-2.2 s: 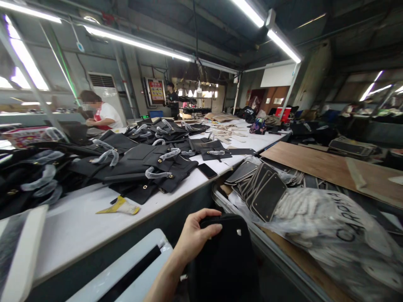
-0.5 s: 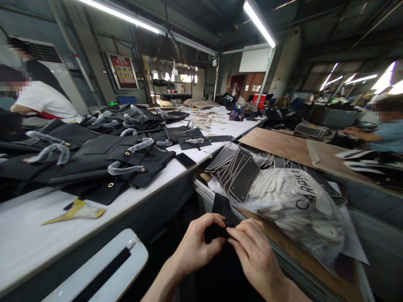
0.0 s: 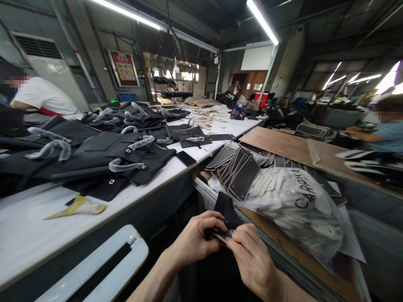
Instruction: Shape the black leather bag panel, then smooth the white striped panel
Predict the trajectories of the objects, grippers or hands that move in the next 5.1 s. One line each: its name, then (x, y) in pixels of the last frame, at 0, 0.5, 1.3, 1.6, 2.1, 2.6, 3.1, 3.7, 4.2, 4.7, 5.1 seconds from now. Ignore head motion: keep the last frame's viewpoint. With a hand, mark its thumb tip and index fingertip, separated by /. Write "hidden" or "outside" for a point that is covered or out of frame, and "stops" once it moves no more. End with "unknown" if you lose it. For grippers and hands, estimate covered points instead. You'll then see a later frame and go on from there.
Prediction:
black leather bag with studded base panel: (217, 270) (217, 276) (220, 272) (224, 269) (231, 272) (232, 275) (233, 275) (225, 282) (217, 273) stops
left hand: (219, 245)/(228, 235) (223, 252)/(233, 237) (223, 248)/(229, 222) (221, 247)/(226, 220) (227, 249)/(234, 230) (223, 244)/(231, 230) (217, 246)/(227, 240) (216, 246)/(228, 234) (209, 232)/(209, 237) (204, 233)/(203, 239) (208, 236)/(209, 217)
right hand: (236, 244)/(226, 247) (241, 258)/(228, 256) (240, 244)/(233, 254) (239, 234)/(235, 235) (241, 236)/(239, 238) (244, 239)/(237, 240) (241, 236)/(238, 238) (236, 245)/(229, 249) (227, 235)/(230, 241) (223, 230)/(228, 240) (219, 232)/(215, 224)

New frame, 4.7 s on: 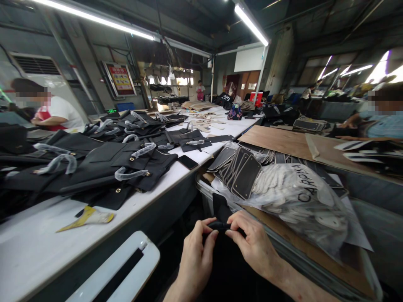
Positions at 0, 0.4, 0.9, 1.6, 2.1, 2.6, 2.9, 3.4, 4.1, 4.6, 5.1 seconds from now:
black leather bag with studded base panel: (225, 268) (226, 270) (223, 269) (214, 257) (213, 264) (211, 266) (210, 265) (211, 267) (212, 271) (202, 267) outside
left hand: (213, 232)/(212, 237) (216, 234)/(216, 216) (214, 225)/(212, 225) (200, 219)/(196, 216) (198, 255)/(184, 251) (191, 248)/(187, 264) (191, 246)/(186, 263) (194, 245)/(189, 248) (195, 240)/(197, 238) (200, 224)/(200, 225) (213, 240)/(213, 239)
right hand: (230, 228)/(236, 237) (227, 229)/(223, 223) (244, 217)/(240, 220) (225, 240)/(229, 241) (223, 242)/(225, 231) (217, 240)/(223, 233) (218, 235)/(223, 234) (217, 230)/(223, 235) (214, 227)/(220, 228) (239, 250)/(241, 215) (270, 235)/(252, 202)

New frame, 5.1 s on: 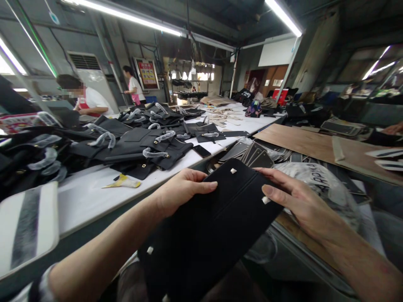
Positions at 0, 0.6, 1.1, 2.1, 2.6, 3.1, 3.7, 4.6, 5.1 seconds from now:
black leather bag with studded base panel: (207, 231) (227, 262) (245, 260) (221, 263) (222, 266) (220, 259) (226, 223) (216, 232) (211, 235)
left hand: (218, 188)/(218, 192) (235, 230)/(235, 236) (241, 235)/(236, 240) (226, 226)/(237, 239) (208, 215)/(230, 236) unknown
right hand: (262, 188)/(253, 172) (259, 221)/(255, 212) (224, 270)/(218, 243) (236, 252)/(239, 223) (210, 289)/(213, 236) (204, 267)/(210, 227) (214, 212)/(224, 191) (202, 244)/(213, 218) (224, 224)/(232, 222)

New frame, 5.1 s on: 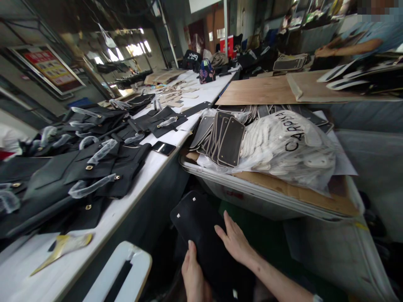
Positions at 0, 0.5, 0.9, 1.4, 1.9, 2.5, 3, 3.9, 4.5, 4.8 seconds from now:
black leather bag with studded base panel: (208, 247) (204, 247) (200, 251) (197, 244) (192, 247) (191, 252) (189, 257) (203, 265) (206, 271) (206, 266)
left hand: (195, 244)/(199, 240) (199, 240)/(195, 237) (188, 243)/(194, 239) (182, 246)/(184, 237) unknown
right hand: (217, 227)/(226, 214) (204, 231)/(211, 227) (202, 231)/(206, 239) (207, 220)/(222, 231) (201, 221)/(212, 227) (202, 214)/(215, 220) (203, 216)/(207, 224) (193, 190)/(207, 199) (216, 246)/(227, 246) (214, 241)/(228, 250)

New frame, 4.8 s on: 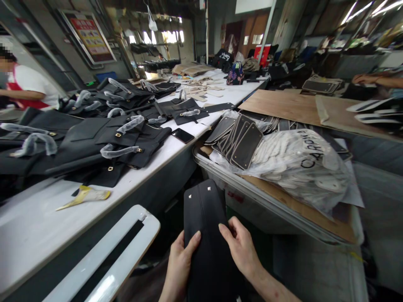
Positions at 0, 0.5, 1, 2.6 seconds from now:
black leather bag with studded base panel: (210, 242) (209, 235) (215, 213) (218, 226)
left hand: (199, 232)/(200, 230) (197, 218)/(198, 213) (196, 207)/(177, 186) (197, 203)/(194, 207)
right hand: (221, 223)/(230, 235) (218, 208)/(229, 219) (224, 194)/(239, 202) (240, 198)/(236, 209)

